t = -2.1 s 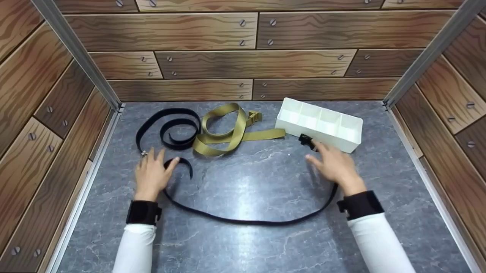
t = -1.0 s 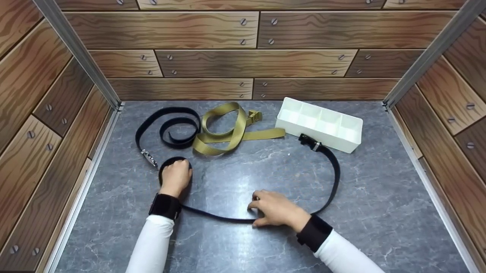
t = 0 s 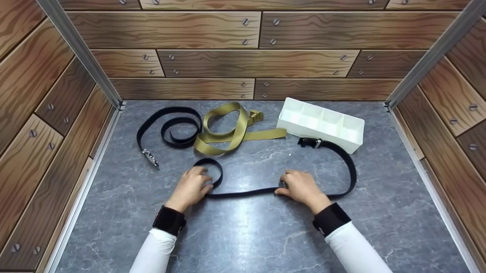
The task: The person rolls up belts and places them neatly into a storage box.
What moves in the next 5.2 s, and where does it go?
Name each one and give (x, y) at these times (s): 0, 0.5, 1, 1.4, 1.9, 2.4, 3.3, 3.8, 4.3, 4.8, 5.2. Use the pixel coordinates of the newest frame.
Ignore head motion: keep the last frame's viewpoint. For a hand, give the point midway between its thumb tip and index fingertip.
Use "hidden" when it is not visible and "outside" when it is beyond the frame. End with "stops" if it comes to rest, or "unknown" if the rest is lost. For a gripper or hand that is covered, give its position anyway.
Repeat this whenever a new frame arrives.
black leather belt with dark buckle: (262, 191) (262, 191) (264, 190) (283, 187) (257, 190) (267, 178) (273, 171) (272, 172) (281, 167) (277, 167) (273, 169)
left hand: (219, 184) (216, 171) (241, 183) (241, 183) (227, 183) (221, 185) (222, 184) (227, 192) (235, 194) (237, 192) (232, 181)
right hand: (284, 190) (283, 190) (280, 190) (257, 199) (269, 190) (281, 178) (288, 171) (284, 172) (246, 184) (247, 192) (245, 193)

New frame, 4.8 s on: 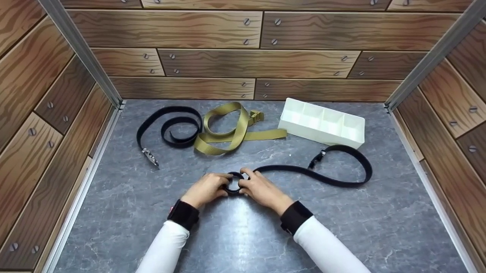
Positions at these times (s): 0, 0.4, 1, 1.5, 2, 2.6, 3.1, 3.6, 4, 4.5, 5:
black leather belt with dark buckle: (277, 168) (274, 169) (268, 171) (262, 173) (237, 176) (238, 178) (236, 176) (240, 179) stops
left hand: (237, 193) (232, 181) (233, 185) (234, 183) (234, 182) (237, 180) (234, 181) (243, 181) (241, 181) (243, 180) (238, 184)

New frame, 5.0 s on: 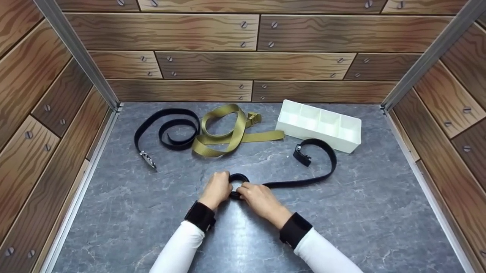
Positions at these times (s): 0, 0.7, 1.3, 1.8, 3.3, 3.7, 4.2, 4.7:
black leather belt with dark buckle: (238, 180) (239, 184) (237, 180) (237, 187) stops

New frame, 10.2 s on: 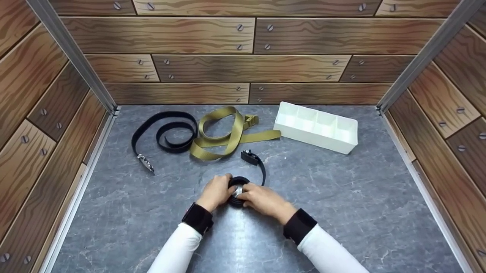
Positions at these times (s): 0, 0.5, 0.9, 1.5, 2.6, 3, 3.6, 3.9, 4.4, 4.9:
right hand: (247, 204) (249, 202) (247, 204) (249, 205) (271, 164) (260, 193) (252, 199) (253, 203) (249, 203) (249, 205)

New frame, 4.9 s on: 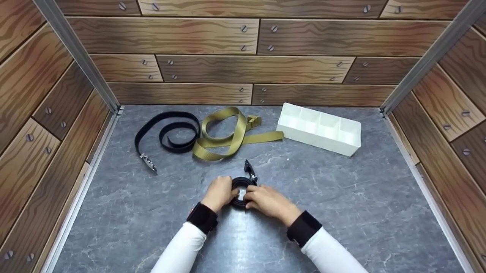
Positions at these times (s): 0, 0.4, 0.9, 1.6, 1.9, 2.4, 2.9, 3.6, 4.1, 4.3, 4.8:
black leather belt with dark buckle: (241, 193) (241, 194) (243, 191) (249, 185) (248, 184) (247, 176) (247, 175) (251, 179) (263, 173) (280, 161) (330, 126)
left hand: (242, 190) (240, 191) (243, 187) (250, 185) (249, 185) (246, 177) (246, 176) (249, 177) (245, 180) (237, 185) (228, 193)
right hand: (251, 206) (254, 207) (254, 203) (259, 187) (259, 185) (261, 176) (258, 174) (259, 176) (272, 169) (288, 156) (340, 124)

